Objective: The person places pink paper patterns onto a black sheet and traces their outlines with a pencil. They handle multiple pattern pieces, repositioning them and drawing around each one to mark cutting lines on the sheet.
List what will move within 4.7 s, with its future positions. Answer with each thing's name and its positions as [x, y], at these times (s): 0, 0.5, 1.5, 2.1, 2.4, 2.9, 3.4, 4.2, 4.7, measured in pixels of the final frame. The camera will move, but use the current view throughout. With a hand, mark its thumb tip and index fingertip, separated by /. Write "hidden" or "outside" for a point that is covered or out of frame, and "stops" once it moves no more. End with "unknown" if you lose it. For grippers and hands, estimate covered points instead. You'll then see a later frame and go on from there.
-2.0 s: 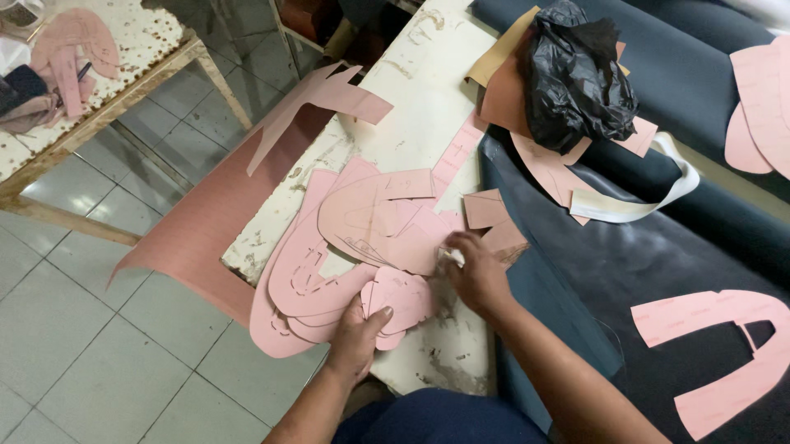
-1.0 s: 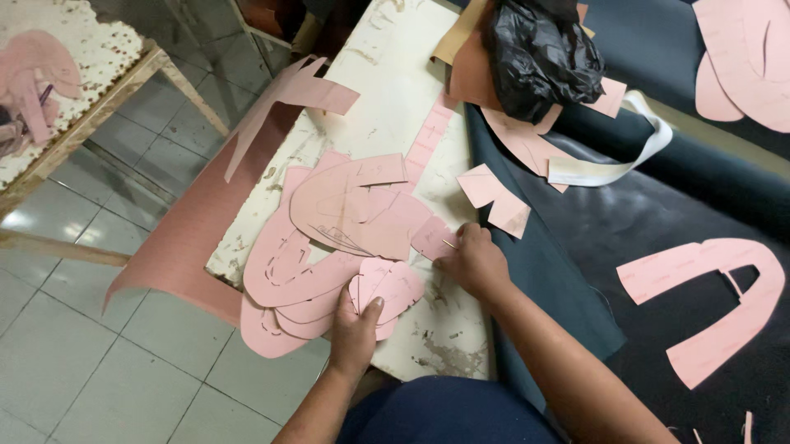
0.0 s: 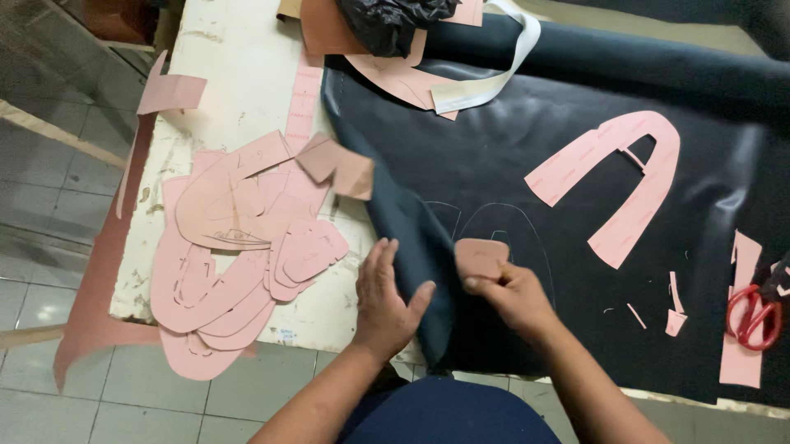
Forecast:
small pink tongue-shaped pattern: [481, 261] [393, 323] [393, 249] [395, 253] [395, 253] [395, 254] [407, 217] [395, 246] [395, 245]
notched V-shaped pink pattern: [337, 164] [280, 174] [293, 218] stops
large black sheet: [549, 216] [520, 224] stops
thin yellow pencil: hidden hidden [433, 253] [430, 254] [426, 247] [420, 236] hidden hidden [431, 268]
left hand: [418, 279]/[380, 240] [289, 184]/[288, 177] [377, 273]/[374, 235] [378, 276]/[362, 233] [378, 277]/[360, 232] [377, 276]/[372, 237] [369, 269]/[362, 230] [372, 272]/[375, 239] [375, 275]/[375, 240]
right hand: [472, 284]/[469, 272] [407, 336]/[399, 325] [411, 262]/[424, 233] [408, 274]/[421, 227] [402, 280]/[417, 227] [398, 268]/[418, 229] [417, 239]/[430, 237] [425, 272]/[418, 258] [418, 270]/[416, 256]

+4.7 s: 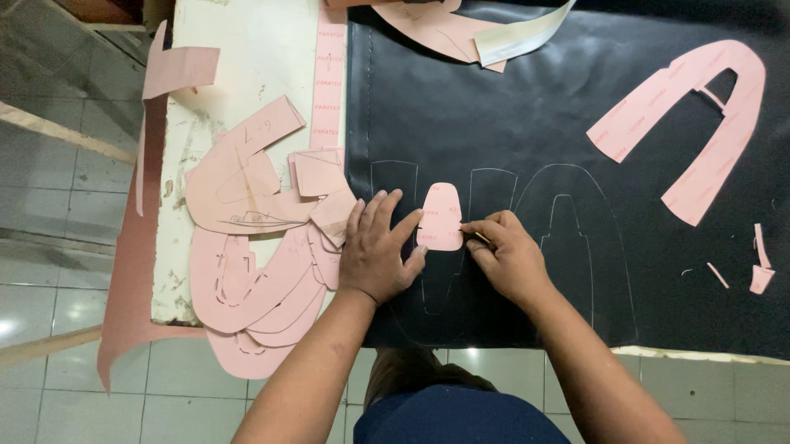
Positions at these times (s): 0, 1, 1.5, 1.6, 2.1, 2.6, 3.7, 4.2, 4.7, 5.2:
thin yellow pencil: [483, 238] [479, 218] [477, 208] [477, 209] [478, 214] [480, 212] stops
left hand: [422, 251]/[419, 213] [413, 244]/[407, 204] [418, 245]/[416, 208] [420, 247]/[415, 209] [422, 247]/[403, 204] [423, 247]/[415, 213] stops
right hand: [468, 242]/[464, 227] [434, 260]/[437, 242] [463, 224]/[462, 195] [468, 222]/[463, 195] [461, 223]/[462, 195] [472, 216]/[465, 194] [458, 227]/[463, 197] [471, 215]/[463, 197] stops

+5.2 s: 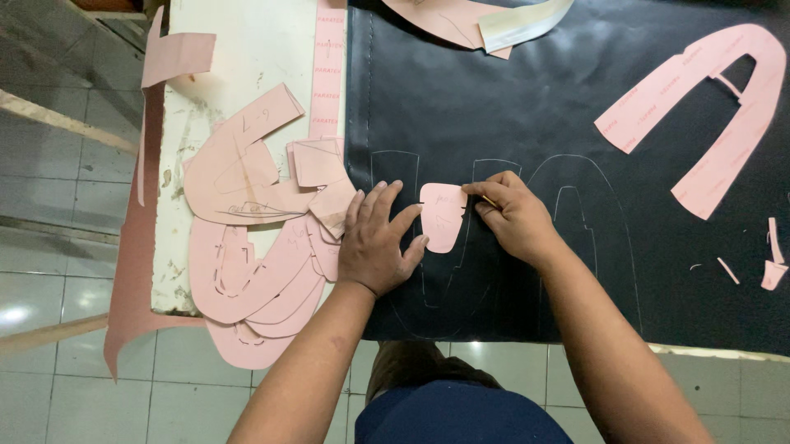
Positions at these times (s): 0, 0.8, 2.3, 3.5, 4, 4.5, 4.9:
left hand: [425, 240]/[417, 209] [424, 241]/[416, 208] [432, 257]/[413, 204] [431, 253]/[415, 207] [418, 242]/[410, 203] [420, 243]/[414, 211] [416, 234]/[413, 208]
right hand: [479, 204]/[467, 188] [471, 209]/[466, 190] [473, 208]/[466, 191] [469, 214]/[465, 191] [458, 227]/[467, 192] stops

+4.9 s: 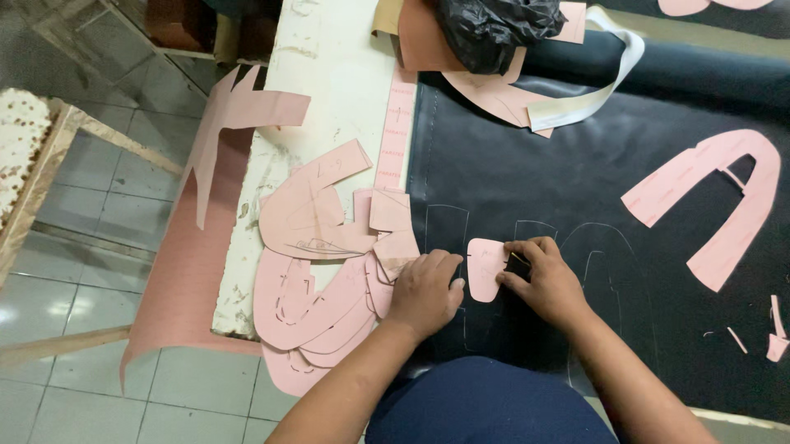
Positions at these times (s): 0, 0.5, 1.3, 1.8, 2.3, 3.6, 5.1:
thin yellow pencil: [516, 257] [521, 256] [519, 256] [562, 262] [606, 268] stops
left hand: [460, 283]/[459, 260] [400, 256]/[363, 219] [398, 249]/[372, 222] stops
right hand: [499, 277]/[510, 247] [499, 276]/[508, 248] [499, 276]/[508, 246] [573, 263]/[576, 250] [597, 267]/[605, 252] stops

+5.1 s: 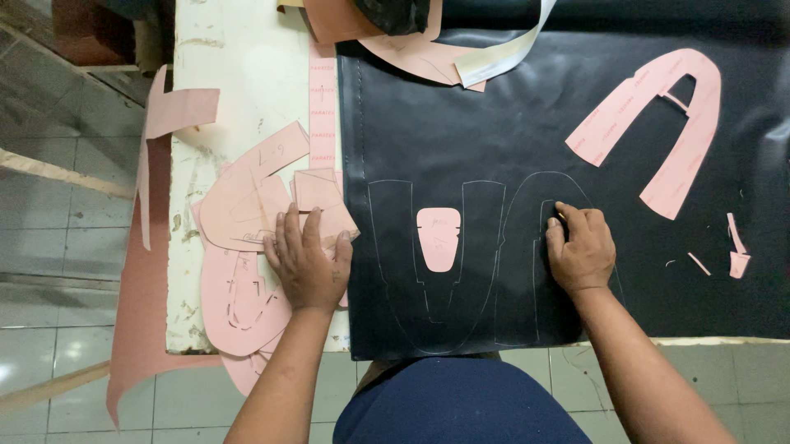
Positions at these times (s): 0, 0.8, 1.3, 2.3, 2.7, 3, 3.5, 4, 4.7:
thin yellow pencil: [562, 216] hidden hidden [473, 246] [471, 246] [472, 247] [472, 244] [482, 232] [507, 229]
left hand: [344, 237]/[316, 209] [361, 250]/[353, 233] [424, 276]/[427, 250] [429, 267]/[421, 249] [429, 267]/[422, 249] [428, 268]/[427, 250] [433, 273]/[439, 254] [432, 271]/[438, 255] [430, 278]/[437, 251]
right hand: [552, 220]/[558, 204] [551, 219]/[557, 203] [552, 220]/[557, 204] [458, 251]/[460, 220] [459, 252]/[460, 219] [458, 254]/[460, 219] [458, 252]/[460, 219] [477, 243]/[484, 220] [499, 235]/[503, 214]

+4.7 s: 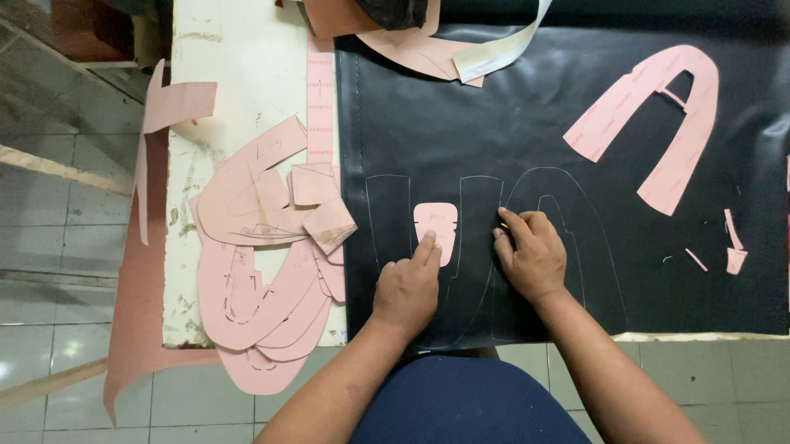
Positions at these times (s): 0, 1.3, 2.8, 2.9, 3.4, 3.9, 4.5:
large pink U-shaped pattern: [660, 111] [561, 43] [434, 102] stops
thin yellow pencil: [505, 226] [707, 100] [511, 25] [510, 26] [509, 29] [487, 131] [463, 242]
left hand: [428, 275]/[435, 247] [434, 271]/[436, 251] [431, 274]/[434, 256] [431, 274]/[434, 256] [431, 274]/[434, 254] [431, 271]/[434, 251] [428, 270]/[421, 240]
right hand: [498, 231]/[501, 210] [658, 106]/[642, 94] [472, 32]/[481, 17] [471, 32]/[480, 17] [475, 35]/[493, 13] [455, 177]/[453, 154] [454, 250]/[455, 224]

